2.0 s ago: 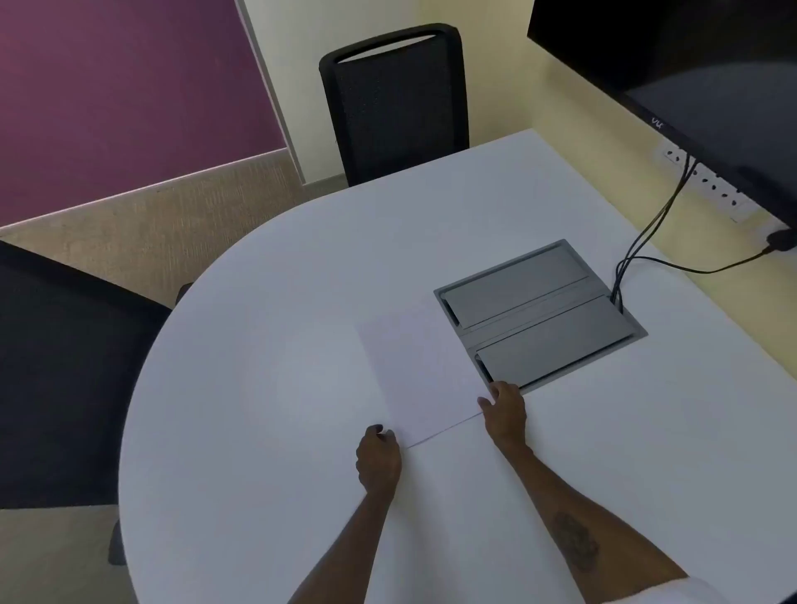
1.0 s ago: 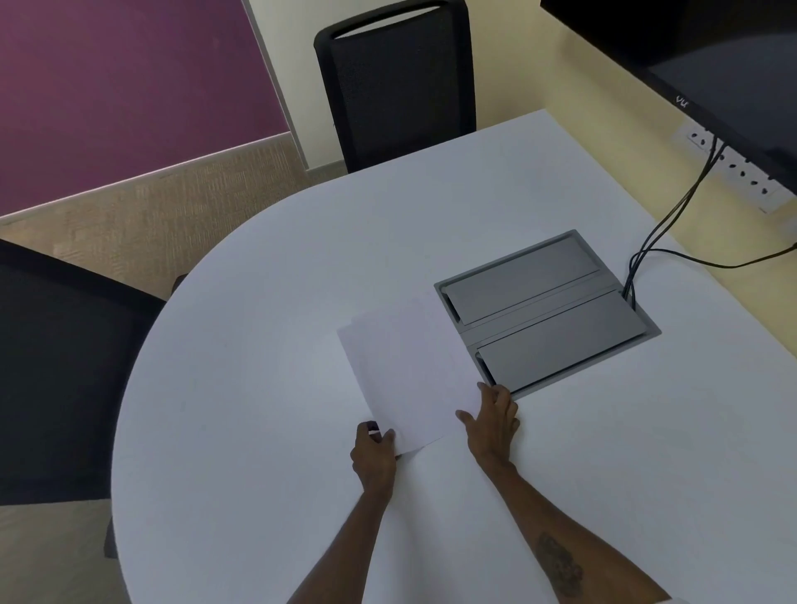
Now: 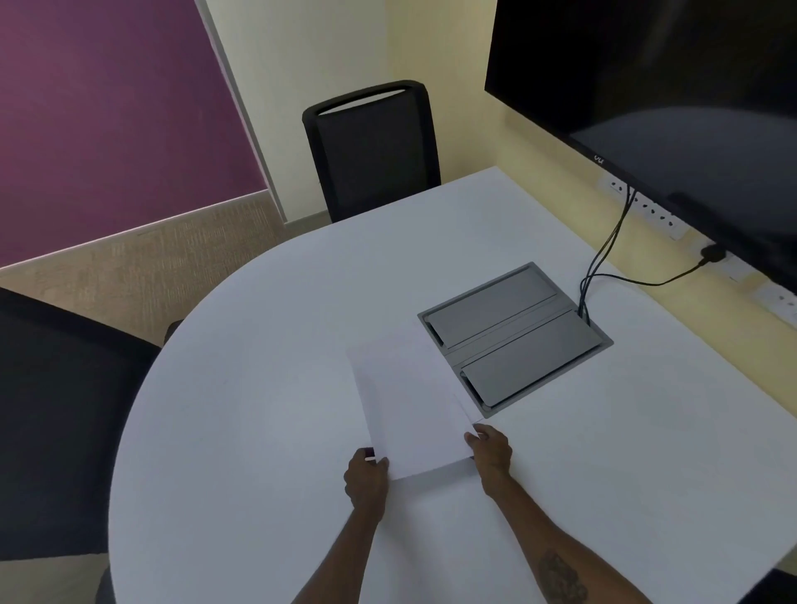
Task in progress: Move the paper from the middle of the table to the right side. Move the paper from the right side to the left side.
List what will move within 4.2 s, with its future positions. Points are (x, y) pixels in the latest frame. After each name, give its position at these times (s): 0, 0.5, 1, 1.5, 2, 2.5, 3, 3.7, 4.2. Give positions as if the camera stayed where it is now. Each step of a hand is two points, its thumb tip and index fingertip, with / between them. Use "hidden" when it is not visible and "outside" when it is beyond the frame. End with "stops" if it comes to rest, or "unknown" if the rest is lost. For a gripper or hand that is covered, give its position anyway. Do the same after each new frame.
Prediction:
white paper sheet: (413, 405) (437, 413) (528, 438) (593, 452) (603, 461) (599, 460) (600, 459) (607, 448) (607, 448)
dark purple pen: (370, 453) (383, 467) (482, 498) (568, 505) (594, 519) (594, 525) (591, 521) (490, 517) (383, 472)
left hand: (386, 463)/(379, 456) (395, 472)/(397, 466) (499, 506)/(494, 502) (584, 512)/(586, 511) (607, 525)/(611, 524) (611, 530)/(609, 530) (610, 526)/(605, 529) (504, 505)/(511, 527) (394, 476)/(390, 469)
right hand: (470, 439)/(474, 430) (506, 454)/(504, 447) (614, 489)/(614, 482) (686, 488)/(681, 484) (689, 487)/(685, 484) (689, 489)/(686, 486) (685, 485)/(682, 482) (587, 480)/(591, 470) (481, 454)/(481, 443)

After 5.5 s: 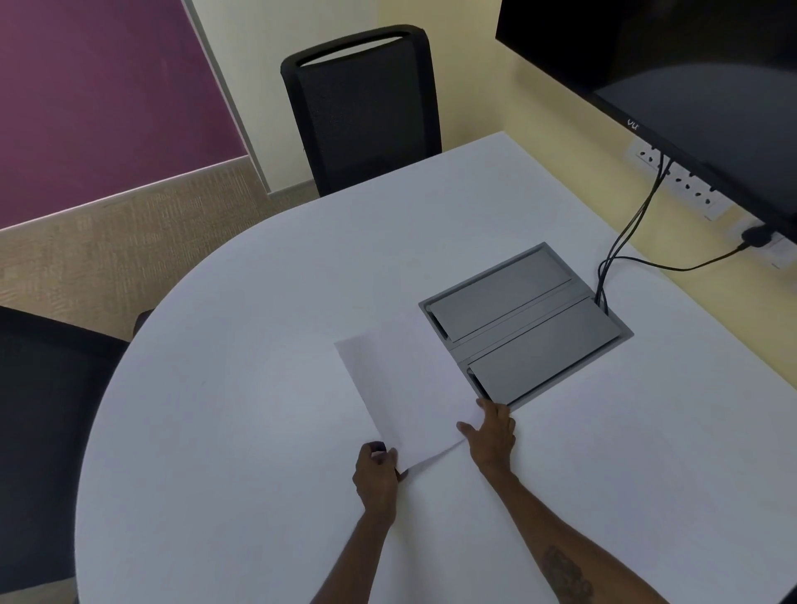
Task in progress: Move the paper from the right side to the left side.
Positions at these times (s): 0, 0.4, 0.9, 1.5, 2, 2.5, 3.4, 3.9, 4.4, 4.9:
white paper sheet: (410, 386) (408, 392) (407, 425) (388, 469) (317, 552) (229, 578) (213, 459) (231, 444) (251, 444) (258, 435)
dark purple pen: (377, 450) (370, 453) (343, 488) (291, 541) outside outside (94, 442) (135, 403) (170, 391) (187, 376)
left hand: (392, 455)/(388, 451) (383, 464)/(380, 454) (356, 500)/(357, 486) (301, 551)/(310, 539) outside outside (91, 449)/(106, 443) (128, 407)/(140, 408) (168, 393)/(177, 396) (182, 381)/(191, 384)
right hand: (463, 425)/(480, 405) (476, 412)/(476, 411) (468, 464)/(472, 455) (445, 546)/(447, 533) outside outside (170, 559)/(174, 558) (191, 517)/(187, 521) (204, 508)/(201, 510) (206, 487)/(205, 489)

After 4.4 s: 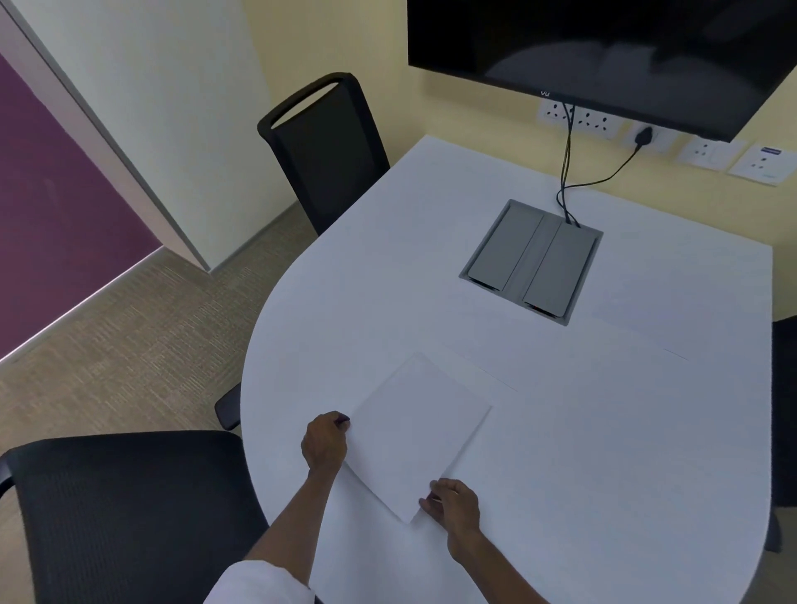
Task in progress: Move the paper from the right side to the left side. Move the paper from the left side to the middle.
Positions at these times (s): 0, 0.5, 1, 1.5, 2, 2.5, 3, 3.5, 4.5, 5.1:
white paper sheet: (416, 436) (411, 431) (408, 430) (407, 431) (407, 430) (392, 430) stops
dark purple pen: (341, 421) (338, 407) (334, 404) (332, 407) (332, 407) (415, 420) (495, 405) (512, 391) (500, 381) (482, 384)
left hand: (342, 422)/(347, 423) (339, 411)/(344, 412) (333, 408)/(338, 409) (329, 411)/(336, 410) (332, 412)/(335, 407) (420, 421)/(422, 419) (505, 401)/(511, 405) (522, 393)/(527, 398) (510, 380)/(504, 377) (490, 384)/(484, 382)
right hand: (430, 490)/(430, 492) (416, 479)/(417, 480) (413, 476)/(414, 479) (412, 476)/(415, 480) (420, 478)/(421, 484) (482, 452)/(479, 453) (550, 373)/(552, 371) (552, 333)/(559, 319) (547, 348)/(554, 330) (567, 358)/(566, 354)

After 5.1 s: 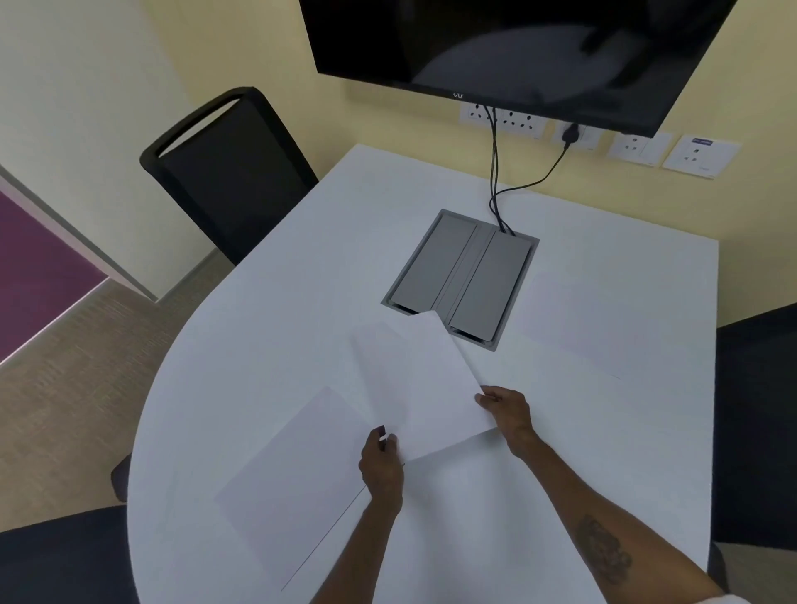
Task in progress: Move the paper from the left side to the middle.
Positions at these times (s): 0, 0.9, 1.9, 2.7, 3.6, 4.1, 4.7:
white paper sheet: (421, 386) (379, 477) outside outside outside outside (43, 254)
dark purple pen: (382, 437) (278, 541) outside outside outside outside (32, 219)
left hand: (389, 438)/(387, 433) (282, 546)/(296, 536) outside outside outside outside (28, 228)/(42, 226)
right hand: (478, 399)/(479, 392) (438, 574)/(446, 552) outside outside outside outside (9, 315)/(19, 314)

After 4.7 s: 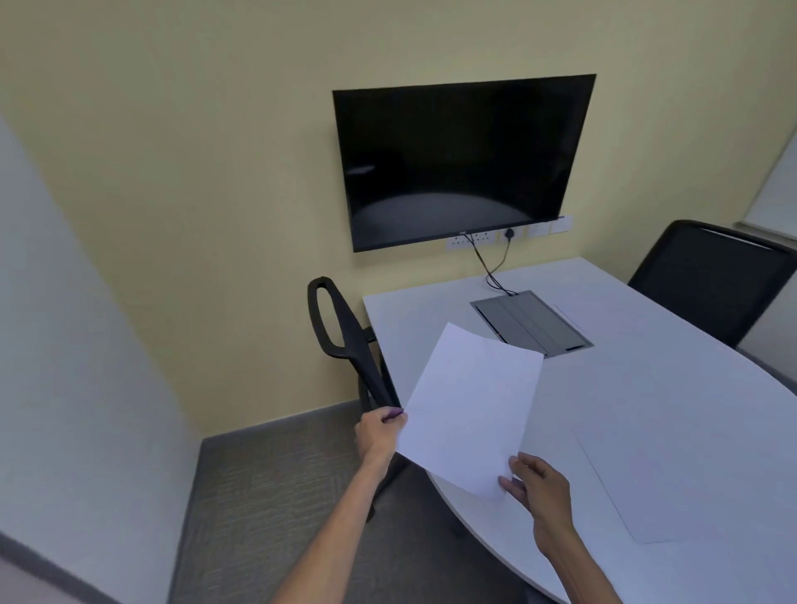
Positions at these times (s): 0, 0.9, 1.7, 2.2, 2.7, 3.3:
white paper sheet: (472, 408) (469, 348) (453, 333) stops
dark purple pen: (391, 415) (421, 338) (421, 316) stops
left hand: (404, 419)/(404, 415) (426, 340)/(426, 341) (422, 317)/(423, 320) stops
right hand: (513, 463)/(512, 459) (486, 382)/(487, 382) (453, 361)/(455, 363) (450, 358)/(451, 361) stops

